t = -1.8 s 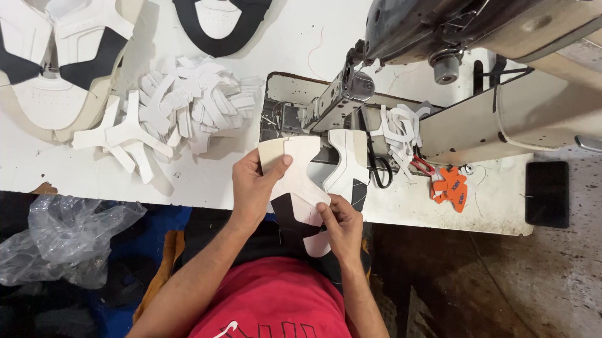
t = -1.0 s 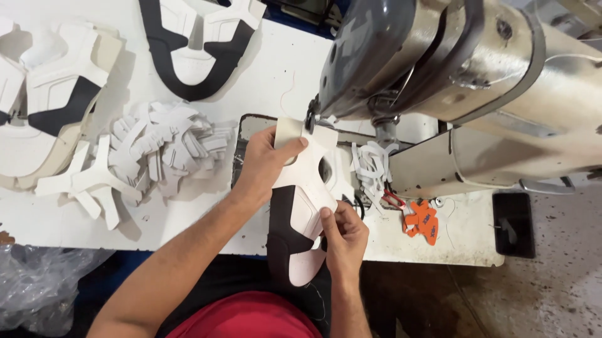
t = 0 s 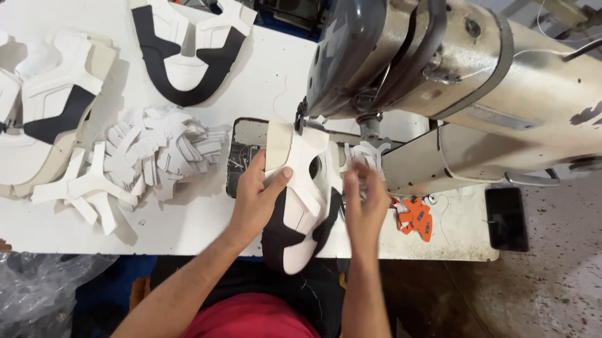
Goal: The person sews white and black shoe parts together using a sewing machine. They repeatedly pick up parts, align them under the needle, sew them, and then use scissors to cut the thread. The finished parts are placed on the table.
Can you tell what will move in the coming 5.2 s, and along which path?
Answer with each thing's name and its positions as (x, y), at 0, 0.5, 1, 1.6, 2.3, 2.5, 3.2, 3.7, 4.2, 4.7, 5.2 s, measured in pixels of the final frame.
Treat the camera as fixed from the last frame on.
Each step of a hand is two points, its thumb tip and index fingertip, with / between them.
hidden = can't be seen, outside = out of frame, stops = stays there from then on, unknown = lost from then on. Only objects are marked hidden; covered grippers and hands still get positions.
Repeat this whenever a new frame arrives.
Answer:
white shoe upper with black toe trim: (299, 195) (302, 189) (300, 191) (297, 203) (295, 192) (298, 184) (292, 172) (294, 179) (275, 175) (268, 169) (297, 159)
left hand: (289, 170)/(290, 152) (288, 164)/(291, 146) (288, 161)/(289, 145) (289, 168)/(287, 154) (284, 152)/(289, 144) (287, 145)/(290, 138) (294, 117)/(282, 116) (304, 158)/(287, 137) (296, 146)/(286, 126) (292, 132)/(288, 113) (283, 126)/(266, 121)
right hand: (350, 172)/(348, 164) (313, 126)/(318, 120) (355, 146)/(342, 139) (316, 203)/(309, 203) (316, 194)/(312, 197) (322, 185)/(318, 190) (317, 169)/(312, 178) (311, 169)/(304, 179) (304, 161)/(292, 171) (301, 144)/(285, 166) (358, 158)/(356, 148)

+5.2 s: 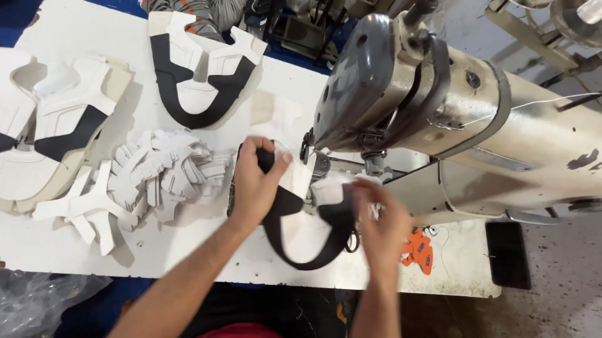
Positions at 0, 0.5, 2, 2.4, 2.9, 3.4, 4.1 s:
white shoe upper with black toe trim: (299, 188) (307, 184) (293, 168) (292, 169) (295, 163) (299, 164) (306, 160)
left hand: (288, 156)/(271, 150) (291, 157)/(273, 162) (292, 202)/(283, 176) (293, 185)/(284, 161) (293, 177)/(287, 155) (294, 155)/(294, 140) (303, 197)/(299, 194)
right hand: (359, 190)/(357, 179) (480, 217)/(532, 199) (319, 193)/(323, 170) (321, 180)/(326, 158) (319, 171)/(324, 155) (324, 164)/(330, 151) (321, 175)/(331, 161)

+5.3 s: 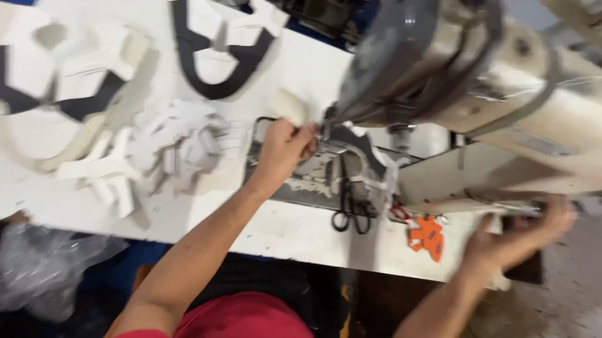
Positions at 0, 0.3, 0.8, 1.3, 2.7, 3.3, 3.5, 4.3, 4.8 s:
white shoe upper with beige toe edge: (61, 89) (61, 89) (31, 73) (292, 210) (293, 209) (292, 209) (291, 209) (292, 211) (295, 217)
white Y-shaped overlay piece: (116, 163) (116, 163) (116, 163) (116, 163) (139, 137) (225, 183) (255, 199) (271, 207) (273, 192)
left hand: (313, 125)/(313, 140) (152, 102)/(143, 86) (52, 92)/outside (252, 235)/(253, 212) (153, 138)/(146, 134) (216, 183)/(214, 170) (250, 200)/(248, 193) (266, 219)/(248, 183) (244, 209)/(243, 195)
right hand: (499, 216)/(544, 200) (389, 235)/(384, 222) (309, 250)/(301, 242) (336, 232)/(354, 213) (299, 213)/(292, 196) (298, 213)/(290, 196) (297, 214)/(289, 197) (298, 214)/(291, 203) (293, 224)/(293, 213)

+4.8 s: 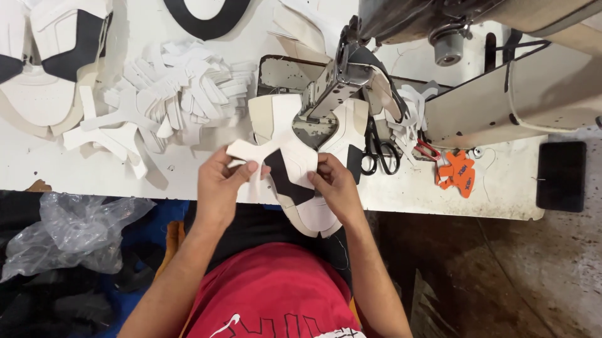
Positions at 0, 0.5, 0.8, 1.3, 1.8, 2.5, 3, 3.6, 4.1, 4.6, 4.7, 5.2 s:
white shoe upper with beige toe edge: (310, 167) (312, 170) (312, 171) (311, 173) (311, 172) (311, 170) (311, 171) (311, 172) (311, 174) (312, 179) (313, 179) (331, 171)
white Y-shaped overlay piece: (284, 143) (286, 140) (285, 139) (288, 143) (289, 142) (291, 144) (292, 146) (290, 146) (291, 146) (294, 158) (294, 158) (331, 142)
left hand: (255, 164)/(252, 149) (278, 151)/(274, 145) (279, 151)/(275, 143) (260, 154)/(253, 140) (266, 149)/(272, 151) (261, 149)/(275, 148) (279, 159)/(278, 148) (297, 158)/(285, 142) (295, 159)/(285, 142) (284, 134)/(282, 123) (285, 134)/(283, 125) (331, 111)/(324, 110)
right hand: (309, 175)/(308, 163) (317, 172)/(312, 158) (321, 166)/(311, 159) (315, 167)/(311, 166) (318, 166)/(311, 167) (319, 166)/(312, 164) (319, 168)/(313, 168) (321, 167)/(315, 168) (316, 172)/(312, 169) (318, 183)/(315, 176) (319, 183)/(316, 177) (344, 179)/(341, 178)

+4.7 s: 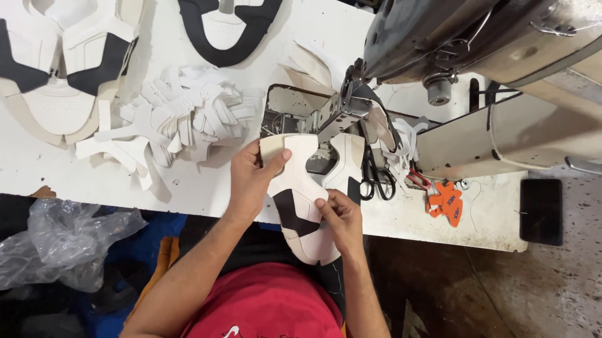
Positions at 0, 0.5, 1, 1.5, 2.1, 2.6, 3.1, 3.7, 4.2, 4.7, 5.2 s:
white shoe upper with black toe trim: (369, 105) (369, 105) (369, 105) (369, 105) (369, 105) (369, 105) (369, 105) (369, 105) (369, 105) (369, 105) (301, 28)
white shoe upper with beige toe edge: (312, 197) (331, 189) (349, 177) (351, 169) (352, 151) (336, 150) (314, 143) (323, 135) (369, 130) stops
white Y-shaped overlay piece: (295, 177) (329, 163) (346, 140) (352, 127) (357, 107) (357, 107) (351, 98) (344, 77) (317, 81) (312, 96) (312, 96)
left hand: (288, 153)/(287, 145) (332, 134)/(325, 133) (350, 108)/(349, 100) (349, 123)/(346, 112) (349, 86)/(342, 78) (356, 117)/(338, 89) (348, 99)/(339, 79) (346, 80)/(335, 64) (343, 125)/(330, 106) (287, 57)/(282, 50) (292, 59)/(279, 48)
right hand: (318, 201)/(315, 195) (342, 198)/(339, 197) (362, 180)/(357, 176) (366, 168)/(361, 166) (372, 138)/(366, 141) (357, 133)/(346, 140) (354, 119)/(337, 129) (357, 101)/(333, 126) (543, 162)/(597, 149) (517, 176)/(572, 153) (443, 195)/(460, 184)

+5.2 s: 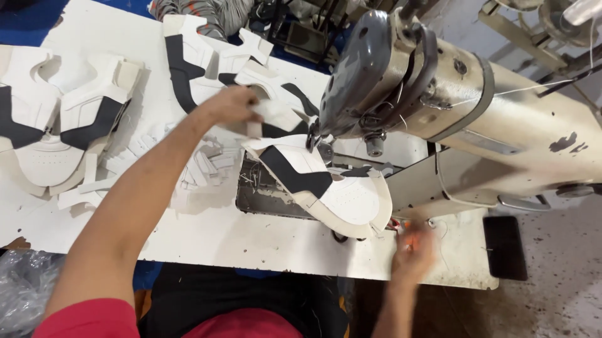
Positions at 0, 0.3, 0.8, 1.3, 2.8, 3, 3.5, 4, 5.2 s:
white shoe upper with black toe trim: (268, 99) (183, 92) (144, 87) (148, 101) (214, 75) stops
white shoe upper with beige toe edge: (320, 180) (320, 180) (320, 180) (320, 180) (325, 172) (322, 172) (318, 168) (318, 160) (323, 154)
white Y-shaped overlay piece: (277, 143) (277, 143) (277, 143) (277, 143) (302, 185) (302, 183) (301, 182) (309, 169) (296, 147)
black scissors: (343, 235) (351, 231) (263, 265) (218, 231) (311, 221) stops
left hand: (262, 122)/(252, 113) (217, 130)/(201, 108) (195, 144)/(175, 135) (195, 152)/(176, 143) (301, 191)/(293, 167) (300, 186)/(293, 163) (299, 180)/(293, 162) (309, 161)/(302, 143) (290, 158)/(301, 164)
right hand: (404, 233)/(417, 222) (350, 239)/(363, 224) (275, 284)/(263, 287) (226, 251)/(197, 265) (350, 196)/(356, 177) (329, 184)/(331, 165) (325, 175)/(329, 156) (333, 157)/(332, 146) (333, 162)/(333, 147)

